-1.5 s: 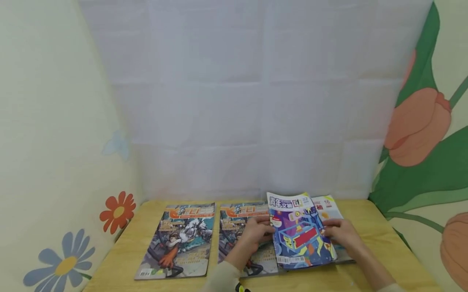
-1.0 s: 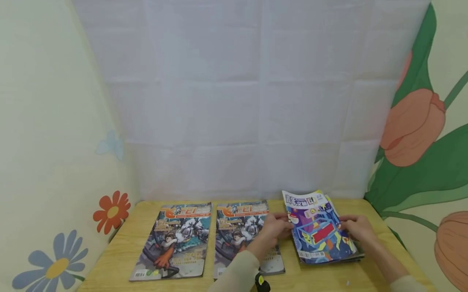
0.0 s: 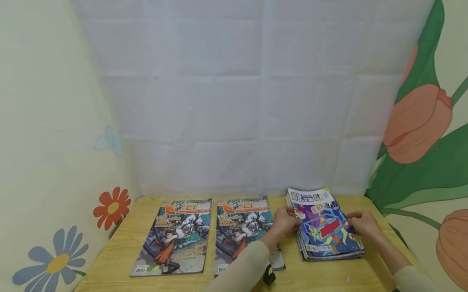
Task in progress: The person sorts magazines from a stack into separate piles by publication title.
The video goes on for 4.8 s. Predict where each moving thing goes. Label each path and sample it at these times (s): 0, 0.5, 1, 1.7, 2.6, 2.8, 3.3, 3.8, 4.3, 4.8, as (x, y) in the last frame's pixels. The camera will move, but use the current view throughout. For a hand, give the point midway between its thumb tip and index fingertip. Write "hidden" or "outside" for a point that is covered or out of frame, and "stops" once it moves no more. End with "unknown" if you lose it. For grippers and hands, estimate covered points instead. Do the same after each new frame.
orange-titled comic magazine: (246, 232) (246, 232) (246, 232) (246, 232) (245, 233) (245, 232) (246, 232) (245, 230) (225, 230) (191, 235)
left hand: (282, 214) (271, 208) (246, 213) (206, 226) (205, 233) (204, 231) (204, 227) (201, 225) (180, 222) (146, 228)
right hand: (331, 217) (324, 211) (288, 214) (262, 225) (261, 233) (262, 233) (261, 230) (259, 227) (239, 223) (206, 228)

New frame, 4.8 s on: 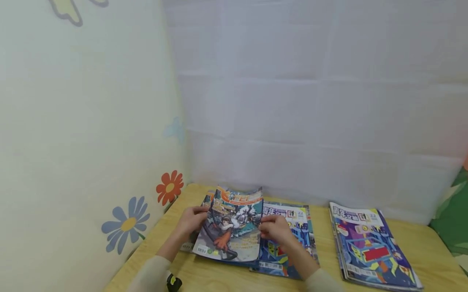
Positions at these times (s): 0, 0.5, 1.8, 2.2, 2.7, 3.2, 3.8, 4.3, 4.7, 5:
orange-titled comic magazine: (233, 225) (219, 224) stops
purple illustrated magazine: (285, 241) (285, 241) (285, 241) (285, 241) (285, 241) (288, 241) (289, 240) (289, 240) (287, 236) (290, 227)
left hand: (193, 211) (181, 211) (201, 211) (220, 218) (239, 228) (243, 229) (243, 227) (247, 224) (247, 222) (251, 211)
right hand: (244, 222) (228, 222) (254, 218) (273, 223) (290, 234) (291, 241) (292, 239) (291, 237) (292, 236) (293, 232)

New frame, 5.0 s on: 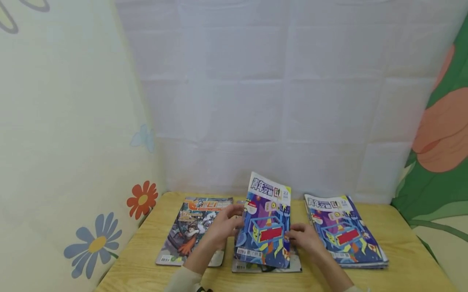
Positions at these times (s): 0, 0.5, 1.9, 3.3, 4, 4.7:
purple illustrated magazine: (266, 222) (282, 215) (344, 225) (342, 229) stops
orange-titled comic magazine: (252, 264) (252, 264) (252, 264) (252, 264) (252, 264) (266, 226)
left hand: (230, 212) (250, 199) (300, 223) (244, 223) (225, 226) (230, 225)
right hand: (273, 228) (279, 221) (352, 221) (288, 221) (277, 238) (278, 236)

